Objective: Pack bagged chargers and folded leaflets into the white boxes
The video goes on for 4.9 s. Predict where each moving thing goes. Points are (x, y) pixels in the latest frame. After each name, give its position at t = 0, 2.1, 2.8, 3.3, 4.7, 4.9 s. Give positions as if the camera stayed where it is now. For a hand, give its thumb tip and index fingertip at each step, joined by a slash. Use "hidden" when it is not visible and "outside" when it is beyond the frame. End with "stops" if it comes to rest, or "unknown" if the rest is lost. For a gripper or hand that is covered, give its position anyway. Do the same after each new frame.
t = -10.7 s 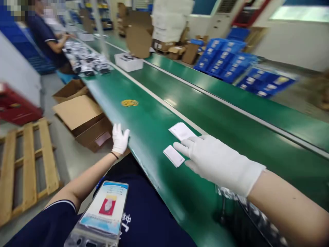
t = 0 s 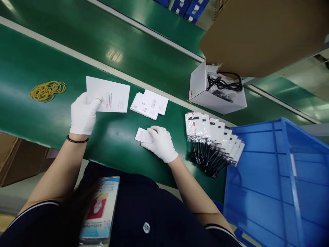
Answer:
white folded leaflet: (156, 102) (156, 102) (154, 100) (143, 112) (129, 93) (129, 94)
right hand: (143, 146)/(147, 131) (215, 110)/(217, 111) (164, 98)/(162, 97) (160, 101)/(157, 106) (141, 141)/(146, 129) (141, 147)/(146, 128)

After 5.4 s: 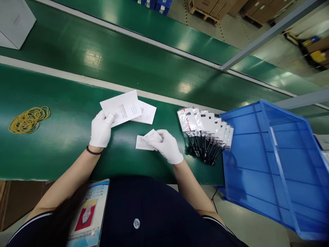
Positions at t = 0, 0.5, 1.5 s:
bagged charger: (185, 121) (185, 121) (218, 129)
white folded leaflet: (121, 108) (151, 122) (143, 122)
small white printed card: (153, 138) (146, 133) (139, 133)
left hand: (114, 112)/(114, 111) (148, 130)/(146, 125) (135, 126)/(136, 120)
right hand: (149, 141)/(153, 135) (152, 126)/(150, 123) (205, 127)/(196, 131)

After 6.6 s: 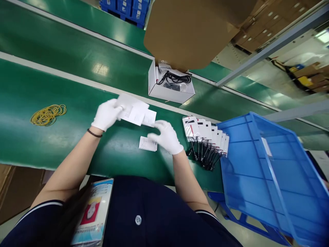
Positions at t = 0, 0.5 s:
right hand: (147, 133)/(150, 125) (150, 149)/(152, 134)

